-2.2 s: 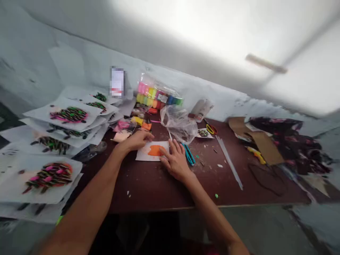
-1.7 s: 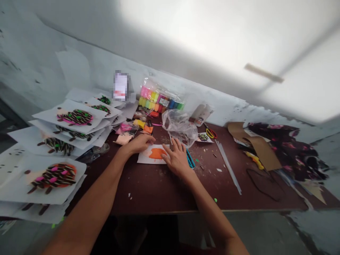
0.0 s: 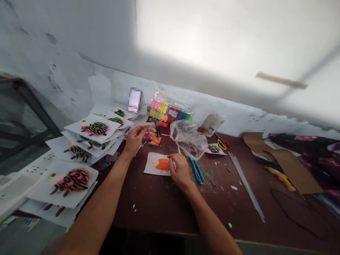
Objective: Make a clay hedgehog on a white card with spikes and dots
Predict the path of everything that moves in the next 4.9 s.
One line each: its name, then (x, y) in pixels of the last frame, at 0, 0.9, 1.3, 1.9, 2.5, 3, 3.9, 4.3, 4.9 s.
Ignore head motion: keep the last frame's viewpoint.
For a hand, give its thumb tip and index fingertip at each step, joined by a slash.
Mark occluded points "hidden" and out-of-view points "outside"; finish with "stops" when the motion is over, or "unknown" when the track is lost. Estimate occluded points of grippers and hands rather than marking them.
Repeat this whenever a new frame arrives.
small clear packet of brown clay: (149, 130) (150, 127) (150, 127) (153, 126) (149, 130) (150, 138) (169, 152) (171, 155) (173, 155)
left hand: (148, 127)/(151, 126) (144, 140)/(150, 135) (147, 140)/(151, 139) (151, 132)/(155, 128) (152, 130)/(145, 127) (155, 136)/(153, 136) (168, 152)/(166, 148) (174, 152)/(171, 156) (172, 151)/(171, 151)
right hand: (171, 159)/(166, 162) (176, 156)/(173, 158) (174, 156)/(171, 160) (172, 158)/(169, 160) (174, 156)/(171, 158) (175, 155)/(173, 154) (173, 155)/(173, 158) (170, 156)/(171, 159) (176, 156)/(179, 159)

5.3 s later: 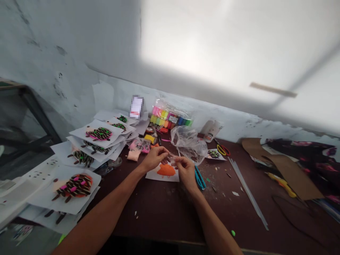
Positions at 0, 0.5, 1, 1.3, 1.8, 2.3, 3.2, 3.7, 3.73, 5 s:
left hand: (171, 154)/(169, 155) (169, 156)/(170, 153) (170, 156)/(167, 157) (168, 159)/(168, 158) (166, 157)/(166, 153) (171, 160)/(168, 155) (173, 156)/(173, 152) (173, 159)/(170, 156) stops
right hand: (176, 161)/(174, 161) (176, 160)/(173, 160) (173, 160)/(171, 162) (169, 162)/(167, 162) (171, 162)/(169, 158) (168, 162)/(168, 164) (172, 160)/(170, 162) (171, 160)/(169, 159) (171, 160)/(169, 159) (171, 163)/(168, 163)

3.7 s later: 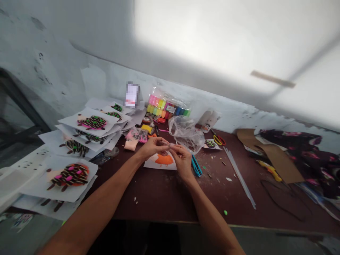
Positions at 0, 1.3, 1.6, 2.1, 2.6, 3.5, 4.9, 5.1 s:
small clear packet of brown clay: (166, 149) (166, 148) (162, 142) (157, 153) (157, 153) (157, 154) (155, 149) (154, 149)
small brown clay piece: hidden hidden (176, 145) (172, 148) (169, 148) (170, 149) (170, 163) (169, 163)
left hand: (172, 148)/(169, 145) (172, 150)/(167, 146) (166, 144)/(165, 139) (172, 148)/(169, 150) (172, 146)/(165, 152) (172, 148)/(165, 153) (167, 143)/(162, 143) (165, 144)/(161, 143)
right hand: (170, 149)/(168, 148) (170, 152)/(167, 152) (176, 147)/(174, 148) (173, 148)/(172, 149) (170, 149)/(169, 150) (169, 150)/(167, 150) (171, 163)/(168, 163) (170, 163)/(166, 165)

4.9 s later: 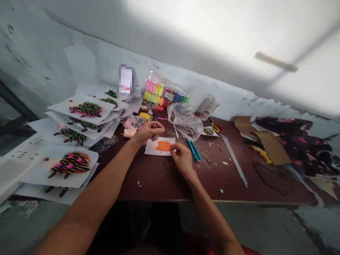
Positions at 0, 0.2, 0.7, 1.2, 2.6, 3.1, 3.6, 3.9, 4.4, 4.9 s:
left hand: (167, 130)/(162, 130) (165, 131)/(161, 131) (157, 135)/(158, 136) (156, 135)/(158, 136) (156, 136)/(158, 137) (156, 136)/(158, 136) (156, 136)/(158, 137) (158, 134)/(158, 136) (170, 136)/(164, 141) (164, 136)/(163, 139)
right hand: (171, 149)/(169, 150) (170, 150)/(167, 151) (168, 151)/(166, 152) (167, 152)/(165, 154) (169, 156)/(164, 157) (171, 155)/(163, 153) (171, 156)/(164, 155) (177, 154)/(169, 150) (168, 138)/(166, 138) (168, 143)/(166, 146)

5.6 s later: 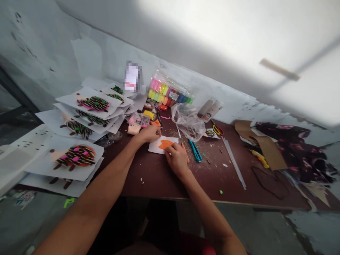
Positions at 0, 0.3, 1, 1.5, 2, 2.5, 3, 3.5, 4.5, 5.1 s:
right hand: (166, 149)/(165, 153) (165, 150)/(165, 154) (166, 154)/(165, 154) (165, 155)/(163, 153) (167, 154)/(164, 151) (164, 156)/(163, 155) (169, 154)/(166, 152) (169, 157)/(168, 153) stops

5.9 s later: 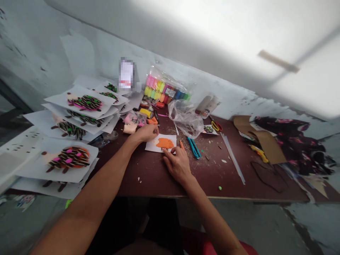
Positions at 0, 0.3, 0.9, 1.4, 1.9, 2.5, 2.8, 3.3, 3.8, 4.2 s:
small clear packet of brown clay: hidden hidden hidden hidden (161, 127) (164, 129) (164, 128) (165, 128) (166, 128) (168, 128)
left hand: (153, 135)/(157, 136) (153, 135)/(157, 136) (153, 135)/(157, 136) (156, 133)/(158, 135) (161, 128)/(163, 122) (167, 126)/(162, 126) (166, 124)/(162, 125) (167, 125)/(160, 125) (168, 125)/(163, 126) (167, 124)/(164, 123)
right hand: (164, 156)/(162, 149) (162, 157)/(161, 150) (162, 158)/(160, 150) (177, 144)/(174, 140) (169, 126)/(166, 127) (171, 127)/(170, 133) (168, 128)/(167, 131) (165, 130)/(166, 131) (168, 130)/(174, 129) (173, 128)/(173, 129)

